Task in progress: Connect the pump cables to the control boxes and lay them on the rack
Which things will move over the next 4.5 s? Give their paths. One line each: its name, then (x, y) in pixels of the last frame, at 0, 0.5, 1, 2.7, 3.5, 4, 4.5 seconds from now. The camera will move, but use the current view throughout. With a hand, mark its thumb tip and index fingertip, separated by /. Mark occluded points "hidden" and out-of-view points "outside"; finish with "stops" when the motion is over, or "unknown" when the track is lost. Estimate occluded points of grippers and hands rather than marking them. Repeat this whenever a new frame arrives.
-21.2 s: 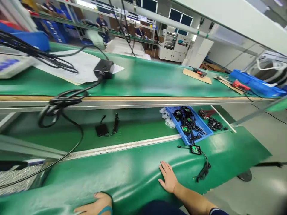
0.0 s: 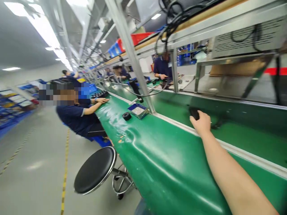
black control box with green board and cables: (194, 113) (221, 156) (234, 189) (236, 178) (238, 185) (240, 198) (239, 192)
right hand: (192, 117)/(198, 111) (232, 151)/(219, 163) outside/(275, 213) unknown

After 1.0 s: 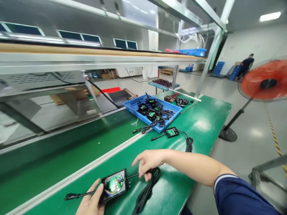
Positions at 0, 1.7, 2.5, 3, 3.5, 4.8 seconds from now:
black control box with green board and cables: (114, 185) (115, 174) (122, 174) (127, 178) (127, 175) (127, 175)
black control box with green board and cables: (172, 132) (172, 132) (172, 132) (172, 131) (161, 141) (112, 168)
left hand: (101, 182)/(101, 179) (75, 196)/(75, 192) (86, 198)/(91, 189) (126, 192)/(122, 175) (132, 199)/(132, 181) (123, 191)/(121, 186)
right hand: (139, 181)/(130, 168) (166, 110)/(171, 109) (128, 182)/(121, 164) (167, 138)/(170, 128) (162, 148)/(163, 138) (153, 119)/(158, 118)

